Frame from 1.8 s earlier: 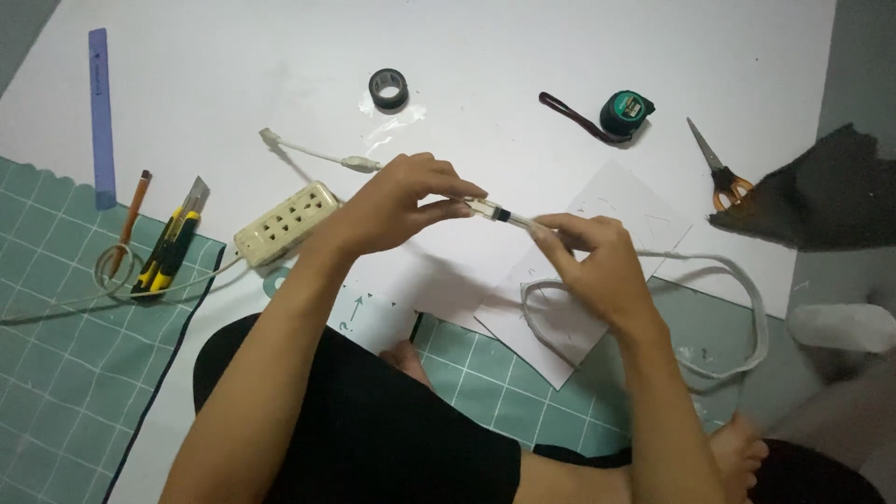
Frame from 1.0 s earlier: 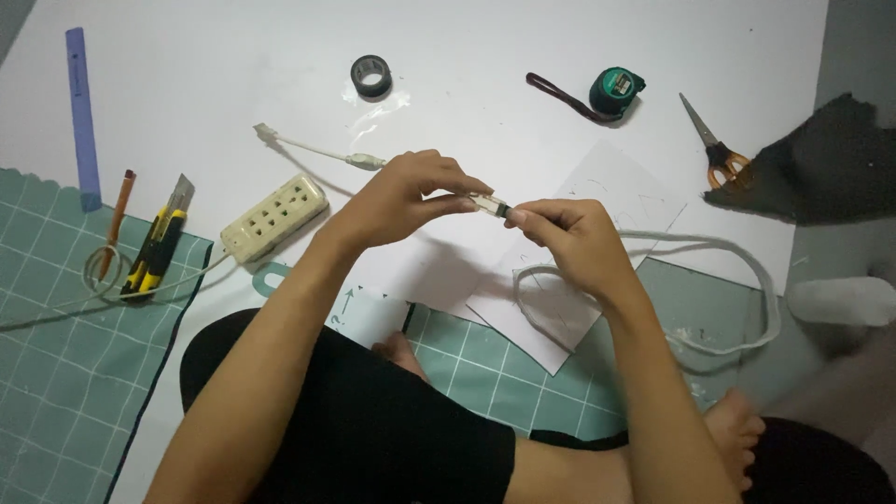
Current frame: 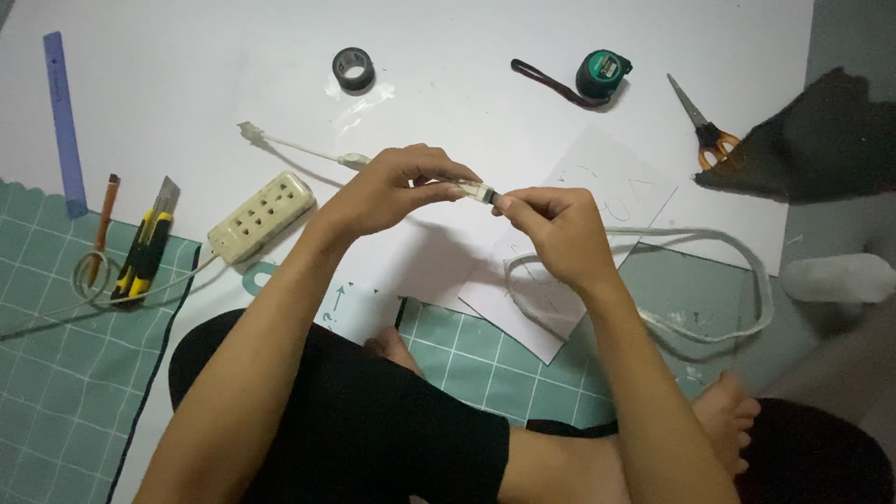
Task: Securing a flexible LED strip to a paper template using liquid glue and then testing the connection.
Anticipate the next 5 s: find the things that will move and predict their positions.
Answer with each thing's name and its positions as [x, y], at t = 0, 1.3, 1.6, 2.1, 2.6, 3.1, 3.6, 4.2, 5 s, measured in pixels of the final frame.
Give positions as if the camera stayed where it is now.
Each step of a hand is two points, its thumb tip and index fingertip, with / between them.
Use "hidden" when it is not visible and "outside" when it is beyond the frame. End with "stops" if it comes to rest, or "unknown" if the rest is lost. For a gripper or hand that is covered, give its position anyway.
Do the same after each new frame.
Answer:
flexible white LED strip: [766, 300] [765, 289] [769, 292] [751, 266] [754, 255] [744, 217] [744, 211] [734, 220] [724, 242]
short white power cord with inline adapter: [354, 161] [376, 172] [388, 158] [394, 139] [358, 104] [334, 96] [361, 96] [343, 121] [333, 125]
cream power strip: [260, 218] [260, 218] [260, 218] [251, 223] [255, 207] [255, 210] [263, 204] [260, 202] [241, 213]
left hand: [461, 195]/[477, 179] [402, 179]/[413, 128] [286, 145]/[300, 145] [274, 160]/[278, 147] [268, 163]/[265, 155] [268, 175]/[262, 165] [285, 173]/[278, 162] [273, 182]/[271, 174] [407, 149]/[388, 86]
right hand: [509, 203]/[498, 207] [525, 206]/[515, 201] [551, 185]/[545, 180] [577, 153]/[577, 127] [554, 168]/[563, 135] [571, 159]/[575, 143] [589, 155]/[591, 149] [608, 155]/[609, 153] [497, 122]/[498, 99]

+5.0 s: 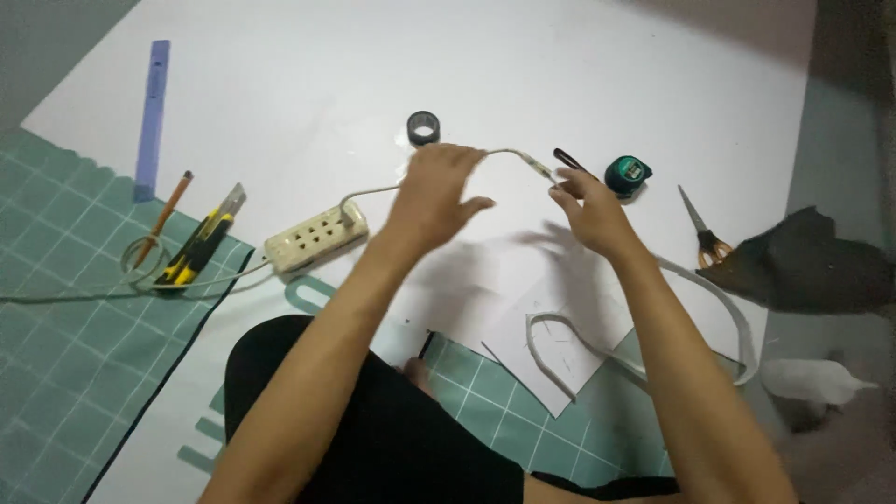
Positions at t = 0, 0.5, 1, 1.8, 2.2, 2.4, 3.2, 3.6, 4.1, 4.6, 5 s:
flexible white LED strip: [743, 330] [743, 321] [762, 326] [764, 335] [765, 335] [765, 335] [769, 338] [768, 338] [769, 337] [781, 340] [788, 340]
short white power cord with inline adapter: [427, 171] [399, 216] [393, 217] [396, 220] [394, 219] [393, 219] [397, 220] [399, 222] [402, 224] stops
left hand: [485, 203]/[481, 150] [548, 224]/[541, 196] [529, 230]/[531, 210] [537, 235]/[542, 214] [534, 241]/[539, 222] [532, 243]/[538, 224] [535, 247]/[541, 229] stops
right hand: [556, 194]/[558, 176] [575, 225]/[568, 200] [590, 242]/[588, 223] [590, 245]/[574, 245] [586, 253]/[567, 253] [587, 255]/[569, 253] [588, 257]/[572, 251] [584, 258]/[568, 255] [578, 259]/[562, 261] [581, 262]/[566, 260] [582, 261]/[570, 268]

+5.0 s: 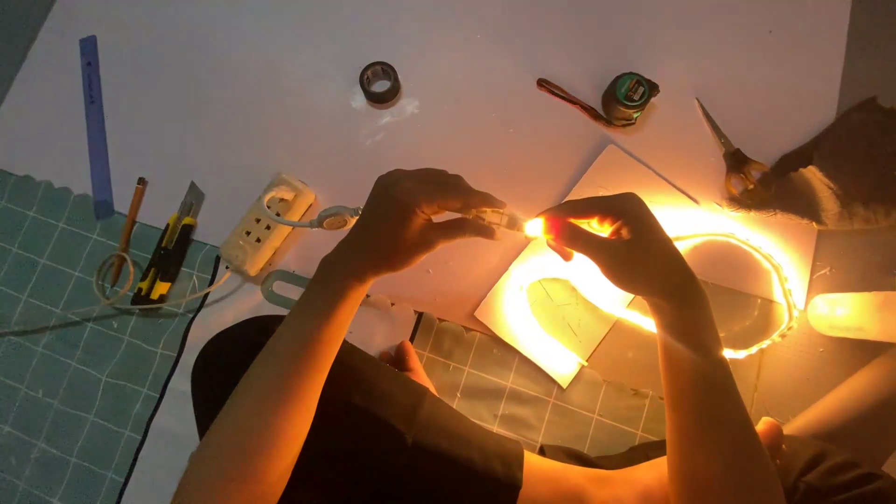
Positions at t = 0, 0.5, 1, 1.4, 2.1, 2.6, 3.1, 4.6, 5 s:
flexible white LED strip: [791, 307] [795, 306] [809, 272] [829, 301] [828, 300] [826, 298] [818, 294] [813, 291] [821, 300]
short white power cord with inline adapter: [336, 218] [346, 221] [358, 197] [404, 237] stops
left hand: [493, 230]/[496, 210] [502, 234]/[505, 209] [489, 165]/[496, 141] [548, 258]/[560, 244] [580, 284]/[575, 288] [592, 286]/[578, 286] [583, 283]/[577, 287] [467, 223]/[466, 222] [527, 305]/[533, 252]
right hand: [551, 229]/[538, 238] [545, 225]/[538, 239] [679, 200]/[683, 193] [655, 295]/[647, 287] [620, 316]/[618, 311] [619, 306]/[620, 308] [615, 310]/[622, 305] [707, 300]/[683, 300] [697, 292]/[665, 275]

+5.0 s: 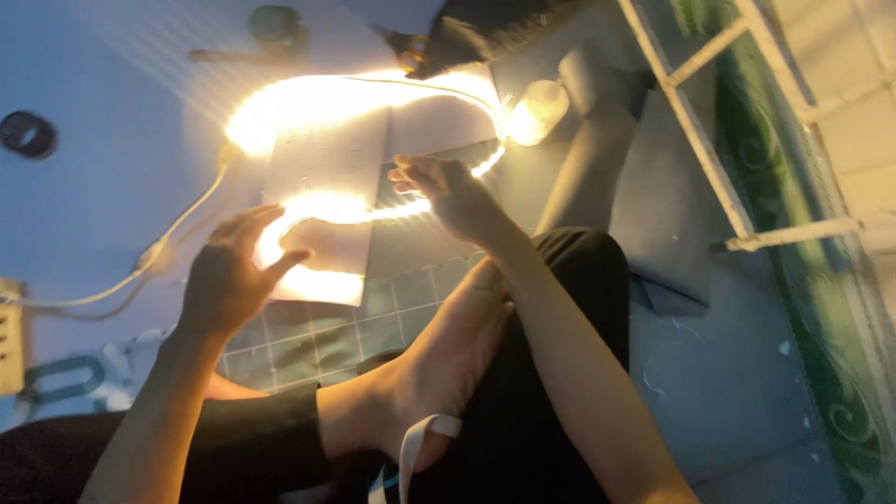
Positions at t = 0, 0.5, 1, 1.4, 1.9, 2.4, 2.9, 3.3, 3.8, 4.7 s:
flexible white LED strip: [501, 129] [501, 129] [501, 129] [501, 129] [501, 129] [492, 124] [464, 151] stops
short white power cord with inline adapter: [151, 256] [151, 256] [151, 256] [151, 256] [151, 256] [151, 256] [151, 256] [151, 256] [190, 258] [189, 245]
cream power strip: [10, 339] [10, 339] [10, 339] [10, 339] [10, 339] [10, 339] [10, 339] [10, 339] outside outside
left hand: [301, 256]/[277, 209] [385, 248]/[364, 189] [382, 240]/[369, 187] [331, 193]/[302, 149] [324, 199]/[315, 166] [326, 208]/[326, 218] [223, 248]/[222, 225] [101, 280]/[77, 245] outside outside
right hand: [412, 168]/[395, 167] [423, 150]/[397, 174] [426, 139]/[397, 173] [426, 133]/[404, 146] [411, 185]/[406, 173] [417, 208]/[412, 208] [367, 195]/[384, 191] [205, 230]/[199, 226] [71, 326]/[75, 319] [80, 315]/[82, 304]

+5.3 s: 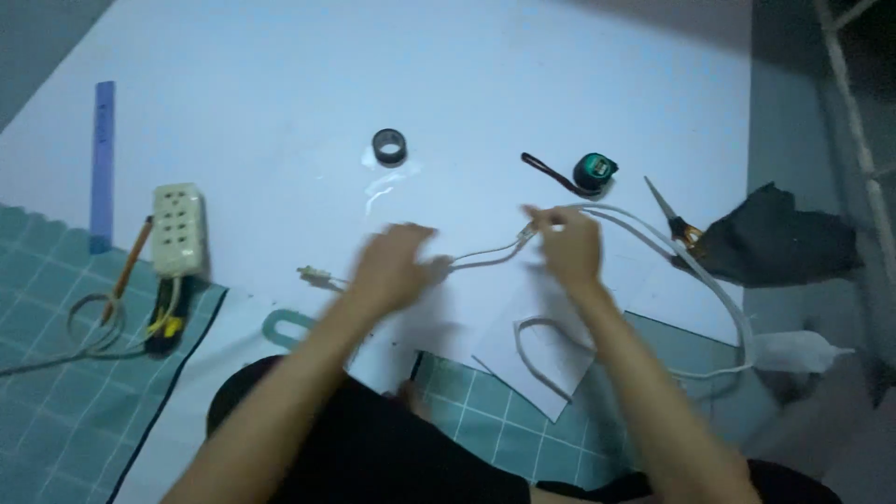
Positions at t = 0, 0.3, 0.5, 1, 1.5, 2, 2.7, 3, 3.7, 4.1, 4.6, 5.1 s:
flexible white LED strip: [745, 336] [751, 351] [755, 353] [755, 344] [741, 348] [749, 332] [757, 318] [766, 312] [756, 308] [752, 306] [759, 304] [776, 300]
short white power cord with inline adapter: [438, 265] [429, 272] [426, 276] [398, 212] [319, 182] [361, 167] stops
left hand: [434, 257]/[429, 229] [529, 243]/[517, 211] [523, 248]/[522, 220] [504, 243]/[510, 236] [409, 167]/[411, 154] [554, 300]/[565, 284] [570, 297]/[564, 306] [562, 301]/[569, 305] [543, 264]/[542, 246] [481, 238]/[479, 219] [494, 253]/[507, 229] [565, 316]/[572, 315]
right hand: [528, 215]/[529, 220] [583, 243]/[578, 232] [577, 237]/[570, 222] [547, 243]/[541, 233] [542, 243]/[535, 230] [637, 247]/[632, 254] [607, 332]/[606, 320] [611, 326]/[607, 322] [611, 334]/[610, 311] [613, 334]/[610, 318] [621, 331]/[611, 322] [621, 320]/[607, 316]

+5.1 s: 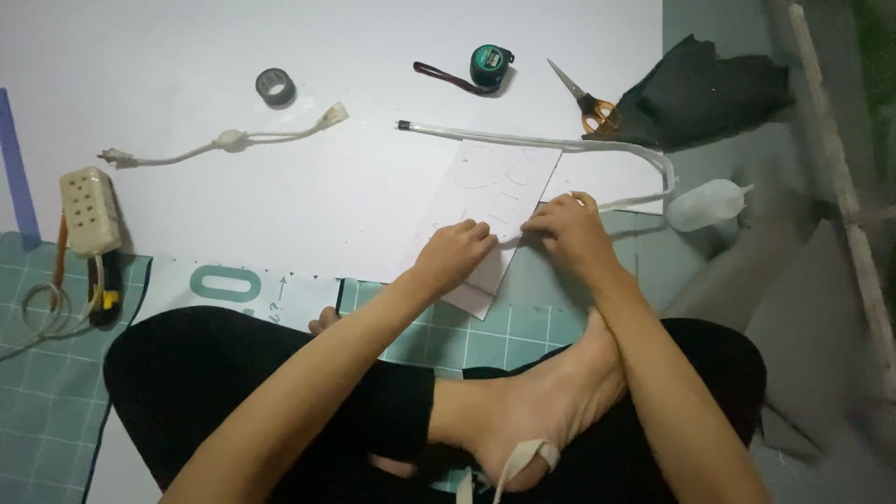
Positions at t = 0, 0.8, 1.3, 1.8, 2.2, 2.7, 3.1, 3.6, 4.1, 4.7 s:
flexible white LED strip: [671, 175] [655, 174] [655, 177] [641, 175] [647, 177] [648, 174] [649, 172] [651, 172] [650, 172] [657, 177]
translucent white glue bottle: [706, 204] [706, 204] [700, 205] [619, 229] [561, 253] [540, 258] [536, 257] [534, 254] [564, 241] [706, 226]
right hand: [539, 233]/[525, 233] [601, 221]/[595, 227] [672, 213]/[726, 200] [600, 252]/[626, 216] [561, 283]/[565, 238] [546, 287]/[547, 238] [546, 283]/[545, 237] [541, 279]/[543, 236] [569, 266]/[572, 225] [687, 255]/[734, 223]

